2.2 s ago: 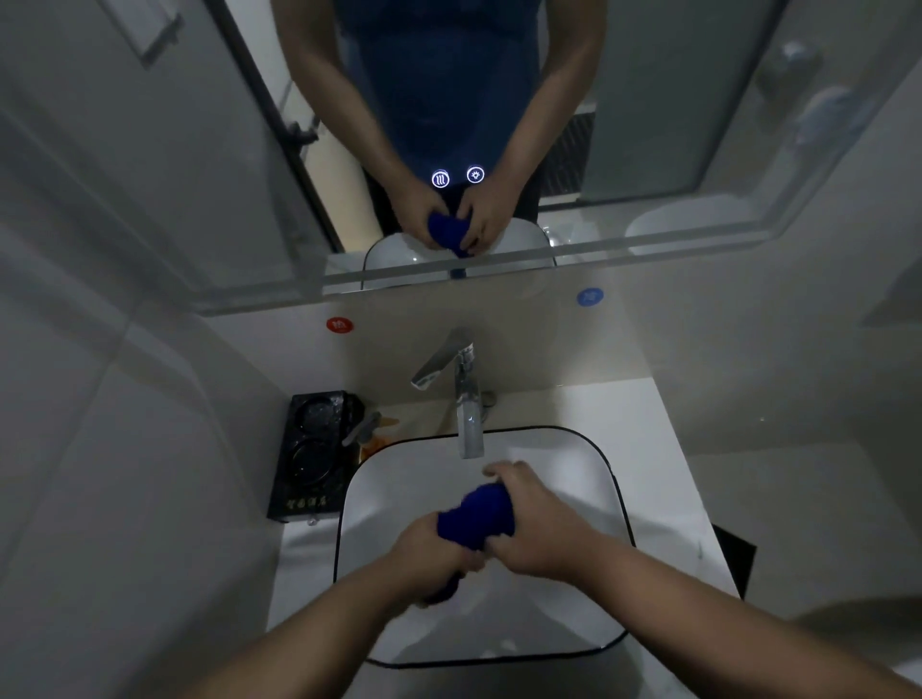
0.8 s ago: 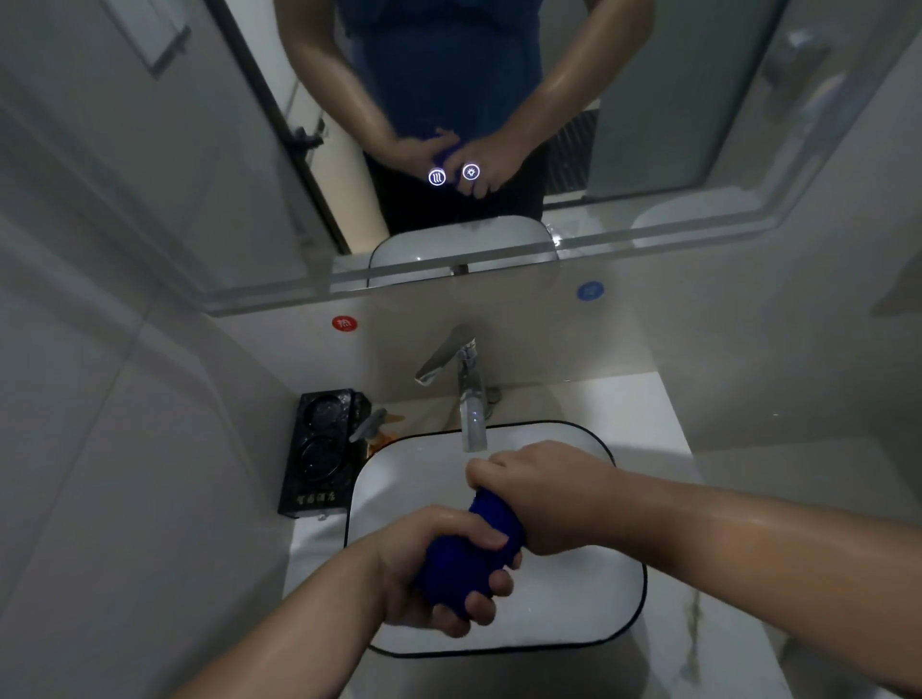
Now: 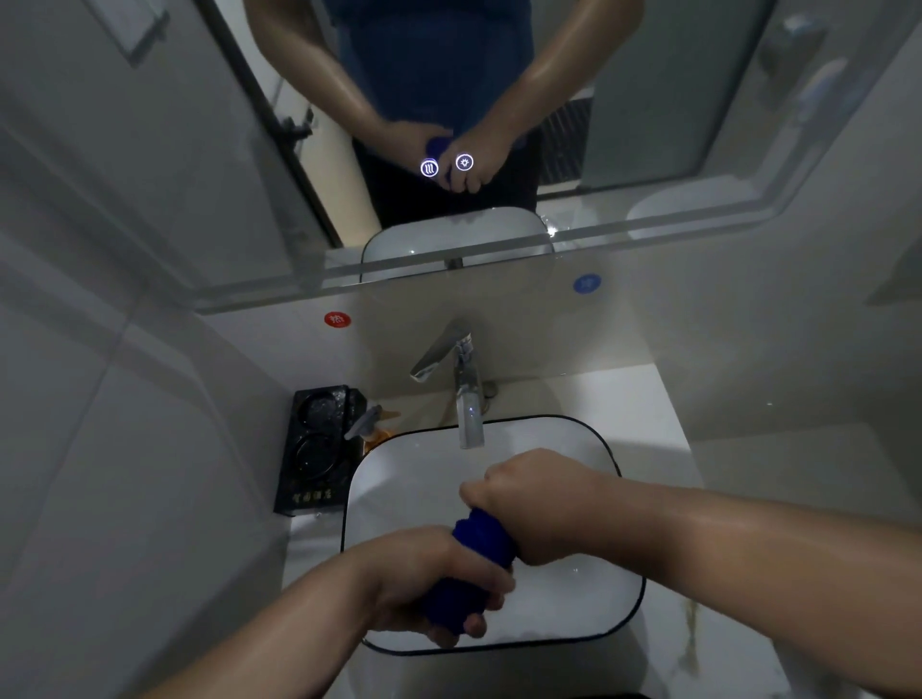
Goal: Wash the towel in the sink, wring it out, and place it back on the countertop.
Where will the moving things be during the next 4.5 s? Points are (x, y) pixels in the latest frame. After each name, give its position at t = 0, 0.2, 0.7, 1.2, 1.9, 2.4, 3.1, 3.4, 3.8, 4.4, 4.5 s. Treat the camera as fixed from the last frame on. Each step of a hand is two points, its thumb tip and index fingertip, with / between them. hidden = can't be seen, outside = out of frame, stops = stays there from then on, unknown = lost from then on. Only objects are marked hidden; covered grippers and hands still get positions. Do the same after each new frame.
blue towel: (477, 551) (484, 541) (481, 533) (481, 549) (488, 566) (503, 500) (511, 529) (537, 586) (497, 582) (432, 658) (419, 668)
left hand: (509, 596)/(504, 576) (495, 576)/(487, 576) (482, 559)/(480, 529) (478, 568)/(477, 535) (484, 576)/(496, 518) (526, 539)/(496, 515) (480, 518)/(530, 513) (523, 543)/(510, 504) (404, 504)/(445, 510) (397, 465)/(419, 526) (379, 456)/(419, 549)
right hand: (509, 535)/(480, 498) (513, 531)/(500, 519) (511, 528)/(493, 506) (510, 568)/(500, 560) (510, 590)/(496, 568) (530, 524)/(514, 526) (590, 464)/(564, 500) (516, 490)/(524, 540) (538, 484)/(547, 547) (474, 540)/(501, 449) (456, 552)/(475, 443)

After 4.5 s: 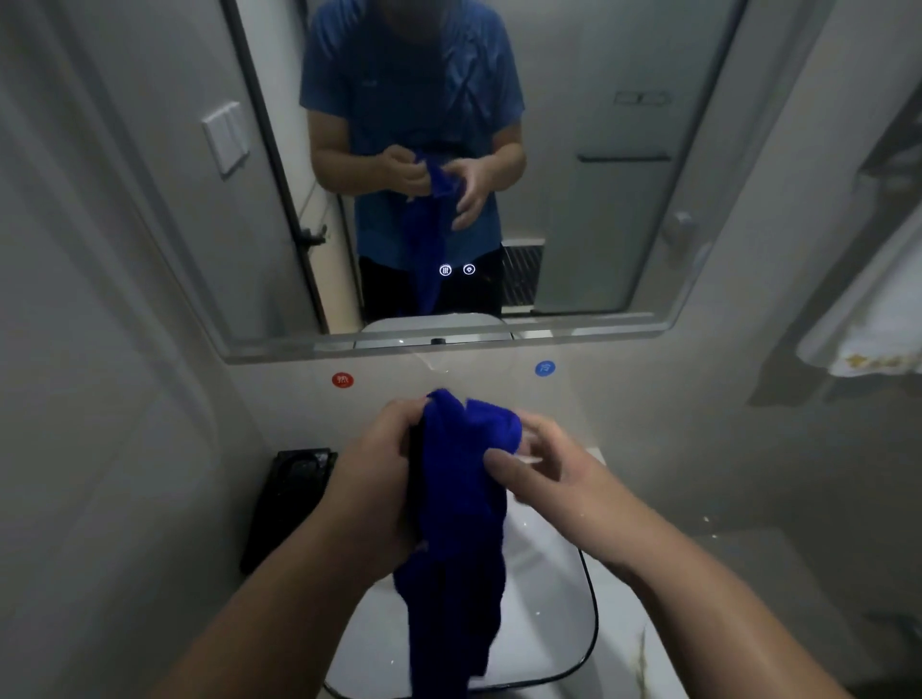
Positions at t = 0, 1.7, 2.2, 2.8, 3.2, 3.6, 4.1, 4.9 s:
blue towel: (458, 540) (401, 412) (328, 423) (417, 483) (507, 550) (468, 546) (466, 542) (454, 537)
right hand: (489, 452)/(488, 420) (534, 502)/(557, 516) (573, 561)/(592, 567) (601, 536)/(600, 563) (561, 466)/(567, 486) (495, 478)/(492, 408) (475, 481)/(498, 401) (474, 497)/(451, 416)

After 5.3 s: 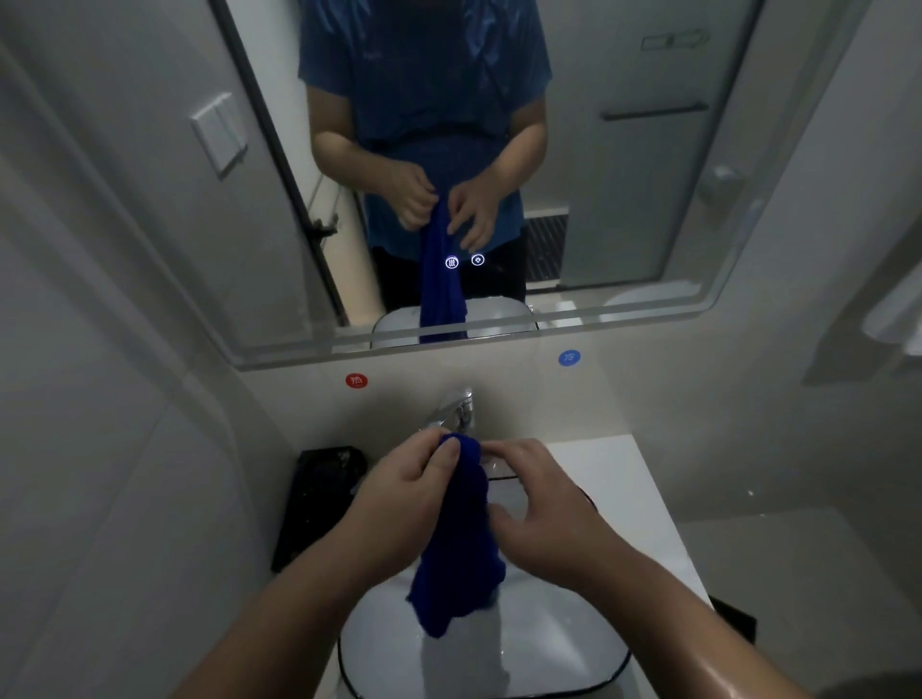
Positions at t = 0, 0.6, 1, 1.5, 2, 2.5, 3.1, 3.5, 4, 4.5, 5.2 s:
blue towel: (460, 536) (440, 515) (440, 518) (432, 520) (419, 498) (466, 470) (500, 549) (454, 511) (495, 504) (519, 549) (439, 448)
left hand: (452, 442)/(472, 462) (364, 373)/(391, 380) (380, 383)/(405, 387) (391, 385)/(421, 386) (285, 376)/(307, 388) (292, 417)/(313, 440) (482, 464)/(481, 453) (437, 458)/(466, 455) (471, 528)/(513, 416) (530, 457)/(539, 468) (354, 333)/(388, 323)
right hand: (491, 503)/(470, 456) (495, 579)/(488, 564) (533, 588)/(556, 626) (495, 627)/(452, 579) (566, 510)/(574, 532) (588, 428)/(579, 428) (539, 496)/(478, 465) (500, 506)/(479, 462) (482, 470)/(461, 443) (563, 475)/(524, 451) (548, 514)/(521, 502)

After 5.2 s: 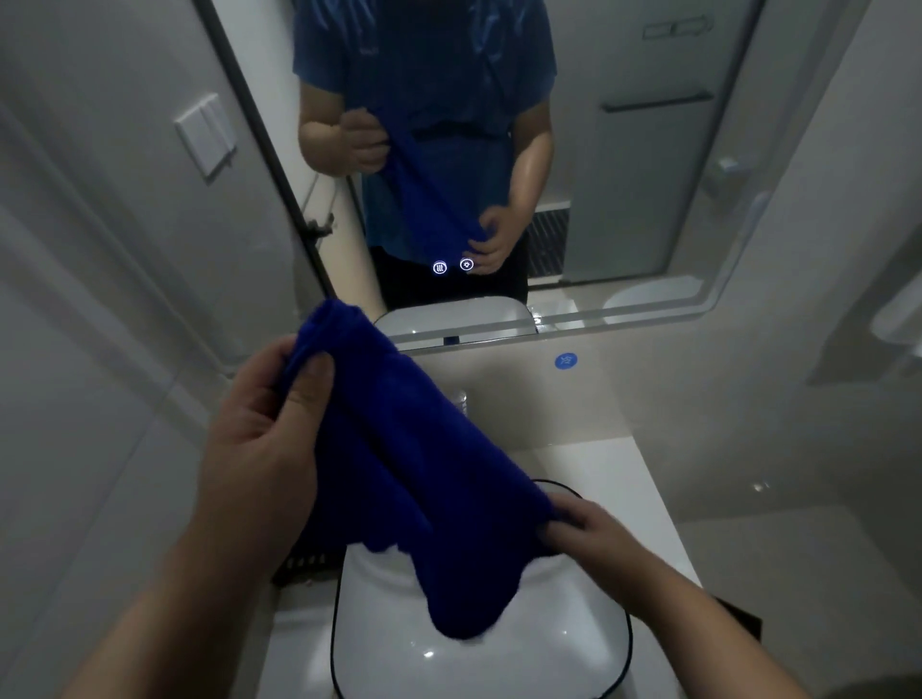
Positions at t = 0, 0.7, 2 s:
blue towel: (418, 468) (491, 558) (656, 453)
left hand: (315, 358)/(350, 347) (470, 464)/(485, 476) (612, 420)/(608, 432)
right hand: (537, 531)/(510, 517) (502, 469)/(476, 451) (685, 438)/(689, 432)

